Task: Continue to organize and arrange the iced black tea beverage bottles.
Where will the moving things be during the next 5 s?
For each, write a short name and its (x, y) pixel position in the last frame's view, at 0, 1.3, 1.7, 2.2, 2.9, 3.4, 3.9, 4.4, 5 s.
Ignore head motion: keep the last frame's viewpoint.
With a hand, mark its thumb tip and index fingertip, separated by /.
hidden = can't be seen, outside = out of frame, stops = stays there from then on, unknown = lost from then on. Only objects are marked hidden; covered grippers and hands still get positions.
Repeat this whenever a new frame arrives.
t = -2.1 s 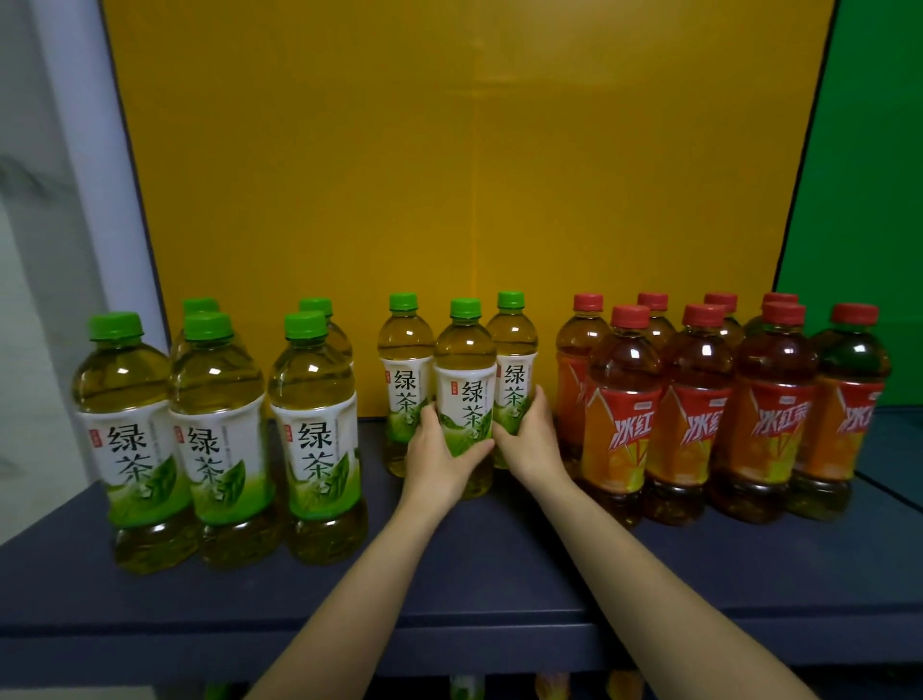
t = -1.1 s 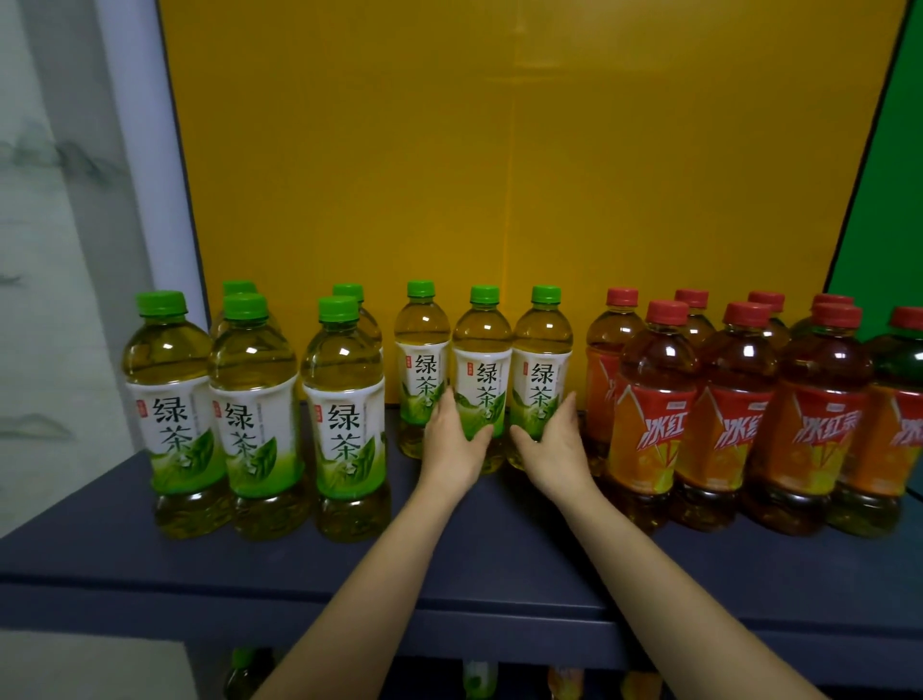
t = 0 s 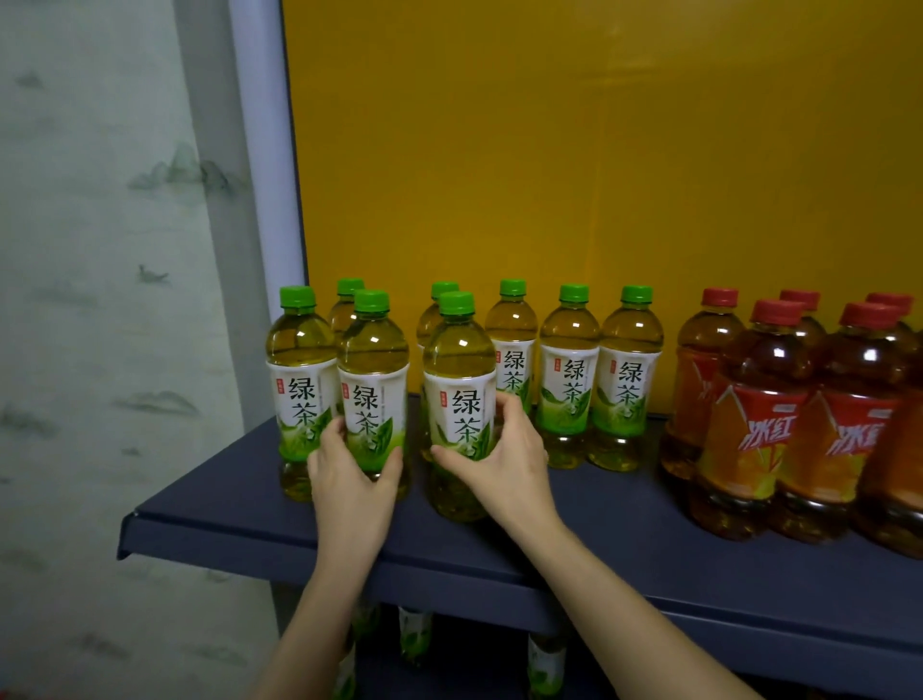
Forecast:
green tea bottle: (511, 358) (511, 358) (511, 358) (511, 358) (505, 362) (500, 365) (500, 368) (495, 318) (495, 318)
green tea bottle: (303, 393) (303, 393) (303, 393) (303, 393) (303, 393) (303, 393) (303, 393) (303, 393) (282, 391)
green tea bottle: (374, 397) (576, 406) stops
green tea bottle: (460, 404) (651, 408) stops
green tea bottle: (345, 315) (345, 315) (345, 315) (345, 315) (345, 315) (345, 315) (345, 315) (345, 315) (352, 367)
green tea bottle: (434, 329) (434, 329) (434, 329) (434, 329) (455, 367) (453, 367) (447, 365) (450, 308) (450, 308)
left hand: (397, 448)/(345, 412) (594, 466)/(557, 417) (605, 462)/(555, 415) (524, 439)/(506, 407) (472, 408)/(435, 371) (467, 414)/(432, 383) (463, 418)/(434, 385) (366, 467)/(351, 441) (318, 458)/(277, 420)
right hand: (430, 449)/(477, 399) (618, 462)/(673, 409) (621, 459)/(675, 408) (640, 482)/(654, 420) (481, 408)/(526, 363) (472, 411)/(523, 380) (471, 415)/(521, 391) (422, 443)/(432, 399) (325, 411)/(380, 379)

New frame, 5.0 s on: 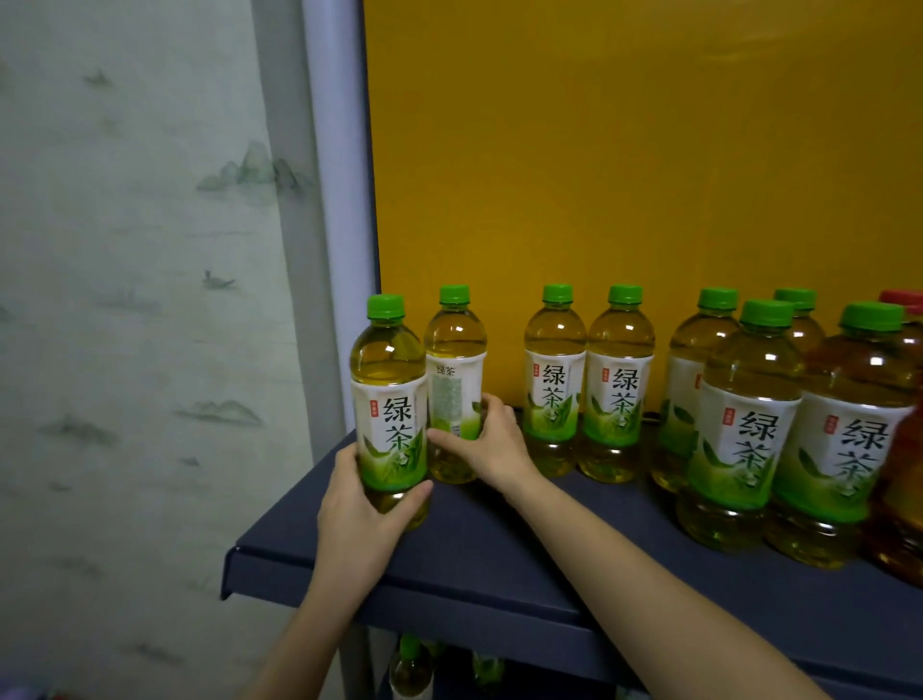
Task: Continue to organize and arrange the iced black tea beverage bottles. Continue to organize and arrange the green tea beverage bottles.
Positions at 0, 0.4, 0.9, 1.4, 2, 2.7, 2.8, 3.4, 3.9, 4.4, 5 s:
green tea bottle: (389, 411) (383, 411) (422, 412) (544, 408) (550, 407) (554, 407) (556, 407) (556, 407) (556, 407) (557, 416) (557, 416)
green tea bottle: (456, 382) (458, 390) (508, 408) (626, 418) (630, 415) stops
left hand: (431, 487)/(384, 444) (424, 488)/(386, 448) (464, 480)/(431, 442) (576, 478)/(543, 433) (576, 477)/(542, 425) (604, 471)/(531, 374) (622, 479)/(555, 386) (626, 482)/(558, 394) (614, 470)/(563, 396) (901, 561)/(879, 516) outside
right hand: (425, 430)/(475, 393) (418, 451)/(452, 404) (482, 454)/(523, 411) (592, 466)/(643, 427) (603, 470)/(667, 418) (824, 477)/outside (807, 476)/(904, 414) (791, 477)/(840, 422) (793, 476)/(839, 424) outside outside

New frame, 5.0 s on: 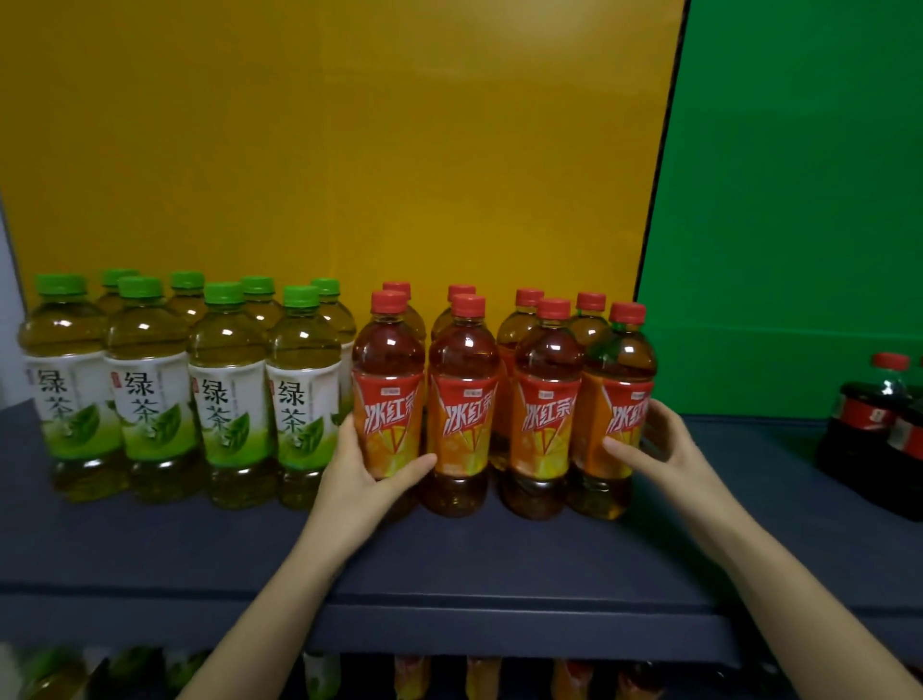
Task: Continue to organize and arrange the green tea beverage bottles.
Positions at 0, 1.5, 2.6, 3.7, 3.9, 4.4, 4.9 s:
iced black tea bottle: (389, 403) (394, 402) (414, 401) hidden hidden hidden hidden
left hand: (440, 460)/(389, 397) (446, 441)/(398, 383) (497, 489)/(500, 477) outside outside/(894, 410) outside outside
right hand: (602, 446)/(629, 390) (580, 437)/(580, 387) (698, 513)/(688, 472) outside outside outside outside

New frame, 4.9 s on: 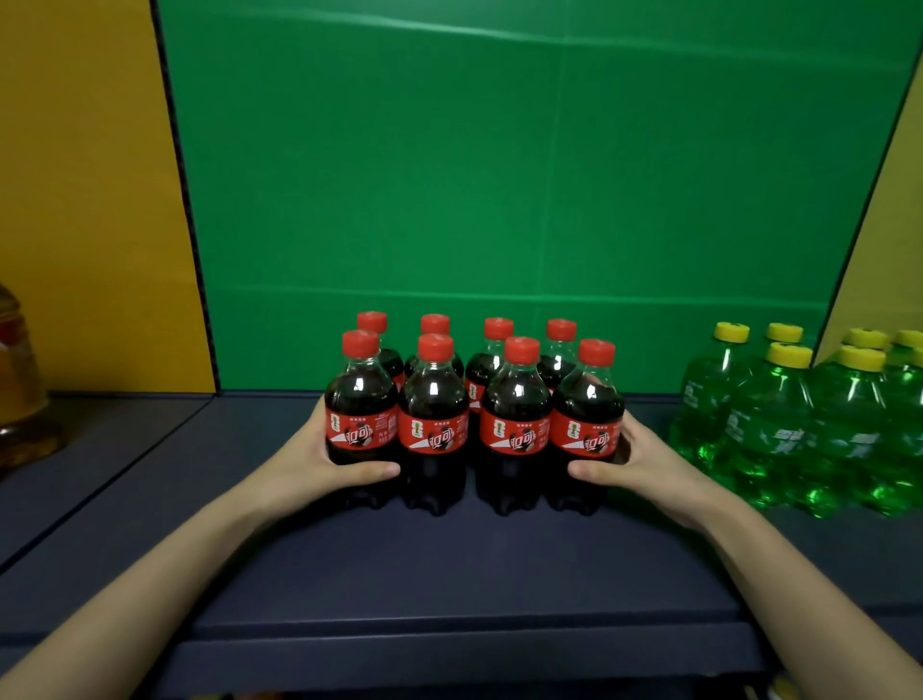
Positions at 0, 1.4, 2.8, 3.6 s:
left hand: (403, 472)/(376, 379) (571, 510)/(560, 505) (864, 467)/(734, 385) (803, 488)/(746, 439)
right hand: (559, 478)/(570, 392) (746, 510)/(741, 485) outside/(922, 383) outside

